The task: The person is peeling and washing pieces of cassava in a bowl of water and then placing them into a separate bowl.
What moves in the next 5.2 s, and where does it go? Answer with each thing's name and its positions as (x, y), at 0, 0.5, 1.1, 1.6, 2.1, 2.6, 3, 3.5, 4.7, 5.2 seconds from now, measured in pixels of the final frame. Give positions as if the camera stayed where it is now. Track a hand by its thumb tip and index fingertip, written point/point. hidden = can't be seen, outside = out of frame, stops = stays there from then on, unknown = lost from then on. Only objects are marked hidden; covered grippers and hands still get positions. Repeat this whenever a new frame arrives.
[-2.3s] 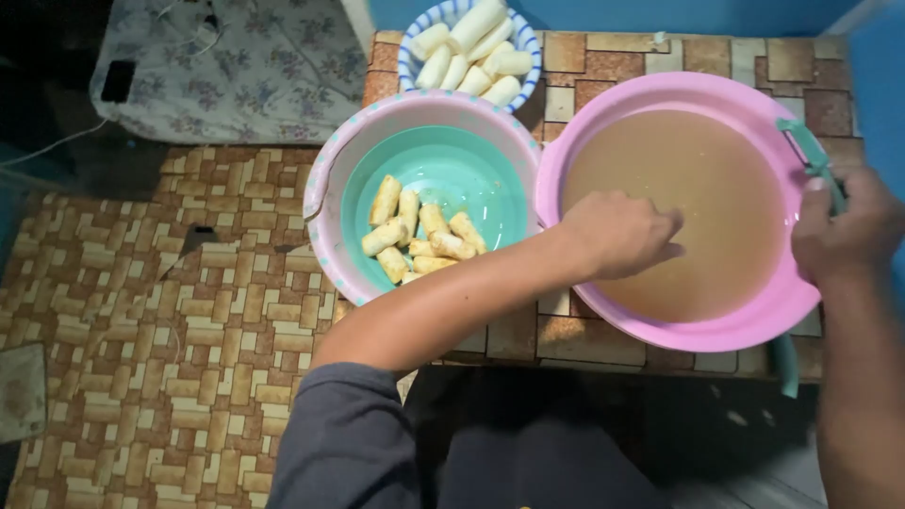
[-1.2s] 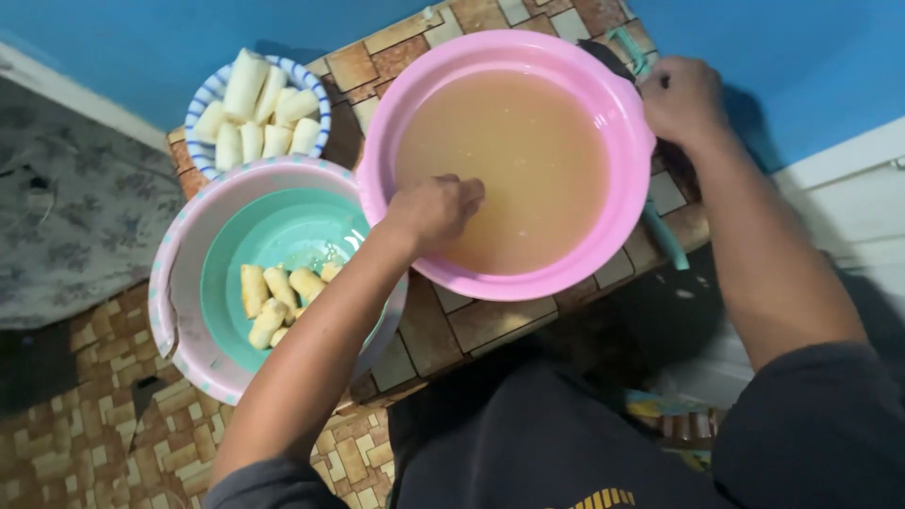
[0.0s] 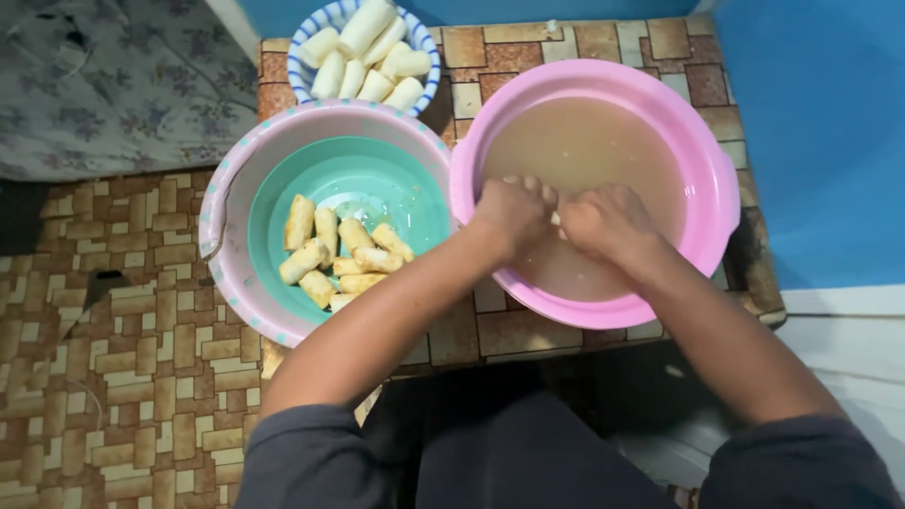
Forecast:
white peeled cassava piece: (556, 219) (574, 208) (582, 199) hidden hidden hidden hidden hidden hidden hidden
yellowish cassava piece: (392, 242) (392, 242) (392, 242) (392, 242) (392, 242) (390, 245) (389, 248) (558, 170) (564, 209) (591, 211)
left hand: (552, 223)/(540, 197) (562, 203)/(556, 198) (571, 212)/(564, 189) (401, 79)/(385, 80) (358, 90)/(361, 75) (374, 246)/(387, 243) (365, 250)/(383, 239) (509, 171)/(519, 174) (552, 213)/(550, 200) (578, 213)/(586, 181)
right hand: (554, 211)/(577, 222) (579, 195)/(587, 212) (592, 206)/(601, 167) (649, 180)/(653, 154) (640, 174)/(644, 156) (625, 166)/(630, 166) (625, 171)/(624, 165) (585, 211)/(617, 161) (583, 204)/(586, 205) (588, 214)/(601, 222)

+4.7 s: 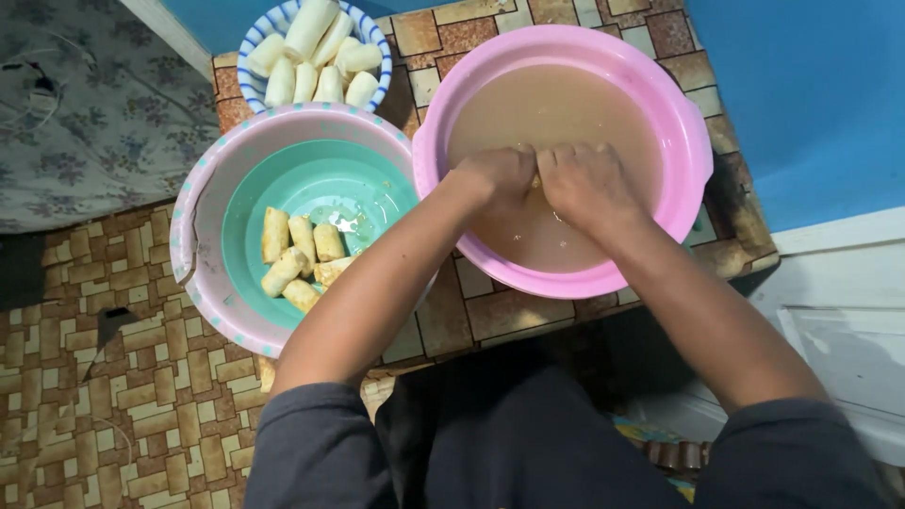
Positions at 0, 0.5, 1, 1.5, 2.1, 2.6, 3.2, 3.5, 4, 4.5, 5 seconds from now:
yellowish cassava piece: (536, 180) (562, 178) (556, 176) (554, 183) (550, 185) (542, 173) (541, 162) (539, 154) (536, 167) (534, 172) (529, 177)
left hand: (523, 185)/(521, 173) (550, 182)/(553, 148) (539, 177)/(538, 173) (529, 179)/(531, 176) (523, 187)/(530, 174) (517, 166)/(513, 157) (521, 181)/(534, 148) (520, 166)/(519, 150) (523, 153)/(511, 159) (525, 166)/(523, 170) (524, 168)/(522, 163)
right hand: (553, 172)/(557, 173) (557, 182)/(573, 188) (580, 190)/(572, 194) (553, 203)/(565, 196) (548, 214)/(562, 209) (559, 191)/(561, 184) (549, 179)/(554, 151) (549, 168)/(552, 145) (549, 179)/(548, 159) (552, 176)/(549, 165) (546, 180)/(549, 170)

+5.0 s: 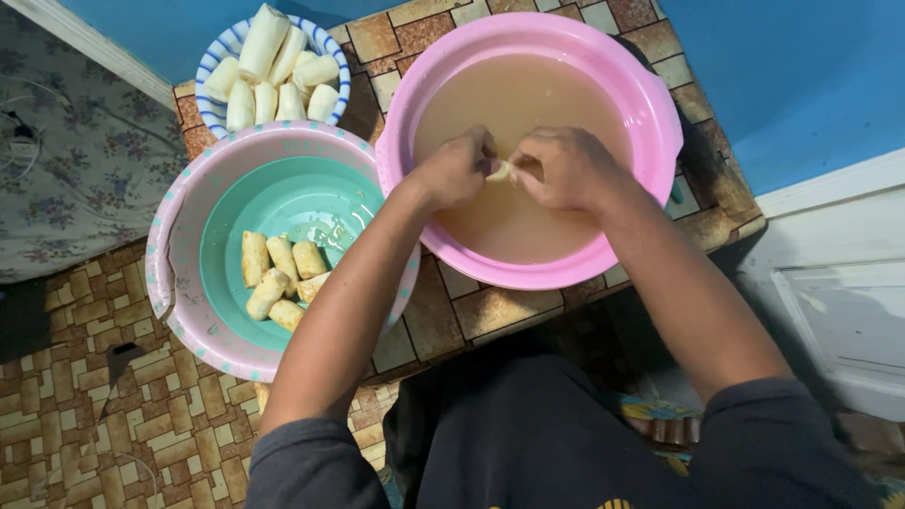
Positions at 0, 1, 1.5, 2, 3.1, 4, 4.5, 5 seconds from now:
left hand: (496, 163)/(494, 157) (510, 184)/(493, 181) (508, 194)/(494, 189) (496, 178)/(498, 175) (509, 160)/(506, 157) (503, 165)/(492, 159) (516, 170)/(508, 162) (513, 161)/(509, 169)
right hand: (518, 173)/(519, 162) (533, 163)/(541, 178) (525, 151)/(532, 176) (537, 166)/(541, 176) (522, 175)/(539, 185) (533, 164)/(539, 174) (538, 127)/(541, 153) (527, 176)/(546, 185)

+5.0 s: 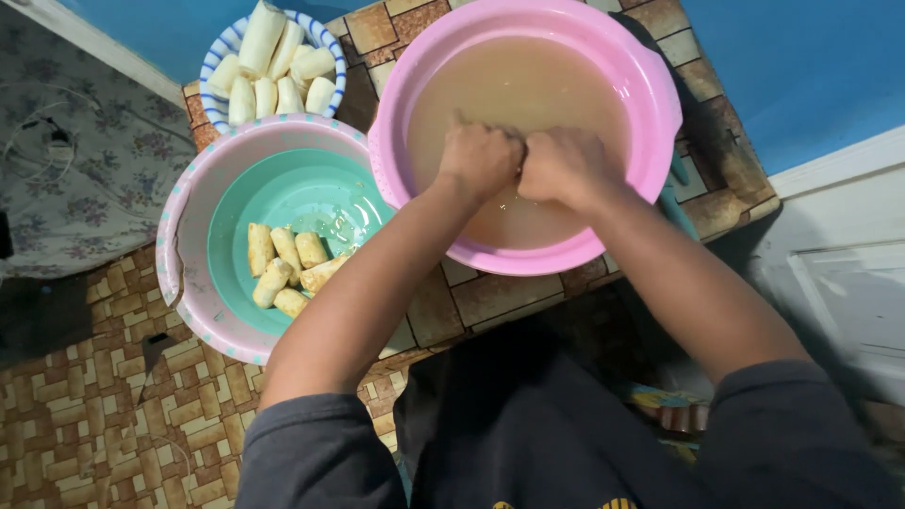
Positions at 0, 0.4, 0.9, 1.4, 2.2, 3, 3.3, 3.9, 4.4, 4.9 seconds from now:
yellowish cassava piece: (506, 154) (504, 157) (521, 153) (490, 133) (523, 152) (515, 128) (509, 144) (517, 158) stops
left hand: (506, 148)/(504, 156) (484, 178)/(483, 171) (495, 137)/(499, 124) (479, 156)/(472, 145) (508, 151)/(502, 134) (501, 145)/(523, 109) (516, 121)/(522, 129) (504, 171)/(520, 153) (515, 158)/(531, 138) (515, 161)/(532, 142)
right hand: (519, 162)/(540, 171) (540, 142)/(546, 161) (528, 175)/(539, 168) (525, 157)/(503, 109) (521, 164)/(534, 163) (543, 145)/(539, 116) (526, 161)/(519, 141) (535, 183)/(545, 180) (527, 174)/(527, 164) (518, 185)/(520, 169)

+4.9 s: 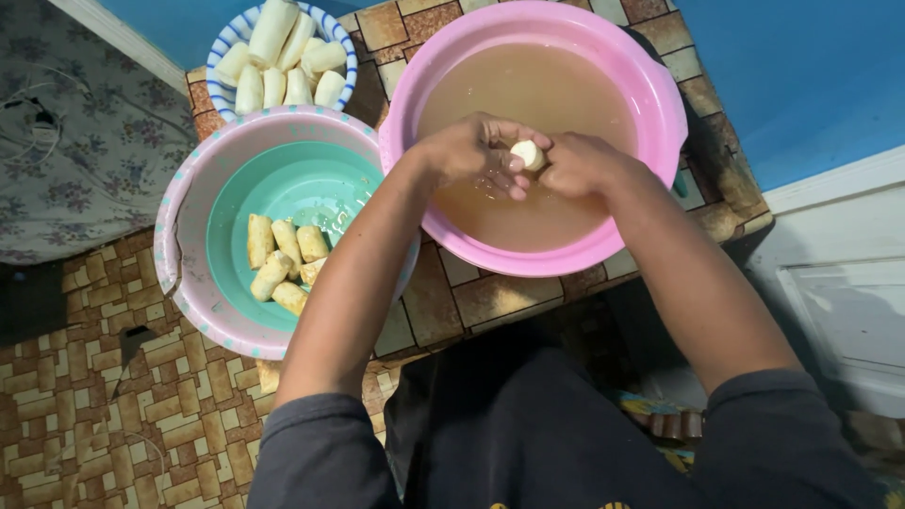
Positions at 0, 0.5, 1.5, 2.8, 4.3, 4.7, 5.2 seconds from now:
yellowish cassava piece: (527, 156) (525, 156) (533, 161) (521, 154) (509, 130) (515, 158) (529, 135)
left hand: (528, 164)/(546, 146) (511, 141)/(520, 145) (532, 180)/(549, 151) (511, 135)/(506, 138) (489, 147)/(485, 149) (513, 173)/(503, 168) (499, 138)/(501, 128)
right hand: (531, 187)/(532, 172) (544, 182)/(550, 166) (540, 180)/(522, 170) (547, 164)/(547, 143) (558, 124)/(549, 101) (518, 123)/(535, 144) (551, 93)/(545, 107)

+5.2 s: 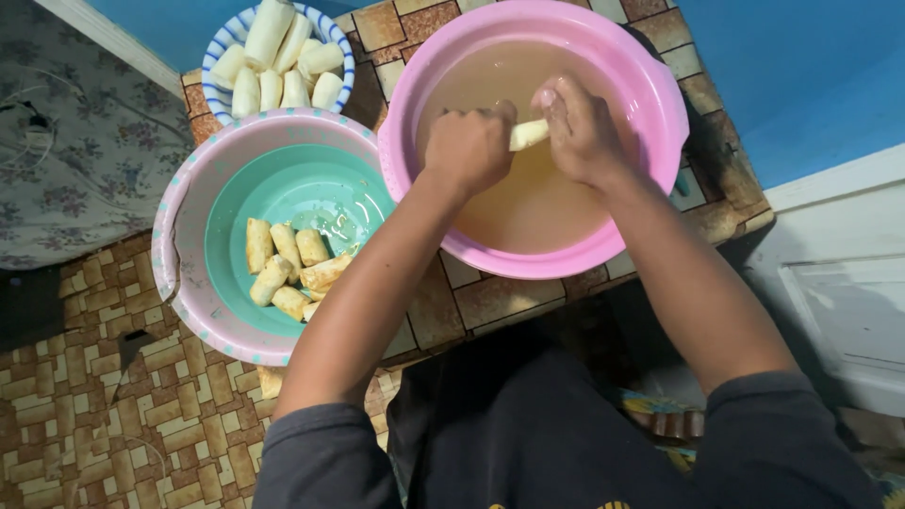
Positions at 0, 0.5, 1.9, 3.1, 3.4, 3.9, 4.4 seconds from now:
yellowish cassava piece: (526, 136) (521, 142) (513, 148) (519, 133) (508, 143) (522, 135) (523, 141)
left hand: (496, 139)/(497, 128) (514, 166)/(511, 144) (510, 171)/(503, 158) (506, 143)/(498, 136) (517, 162)/(508, 162) (501, 154)/(498, 141) (505, 153)/(504, 133)
right hand: (548, 93)/(541, 107) (536, 100)/(549, 136) (533, 139)/(537, 151) (541, 135)/(544, 119) (517, 130)/(531, 127) (548, 106)/(556, 128) (540, 98)/(558, 132)

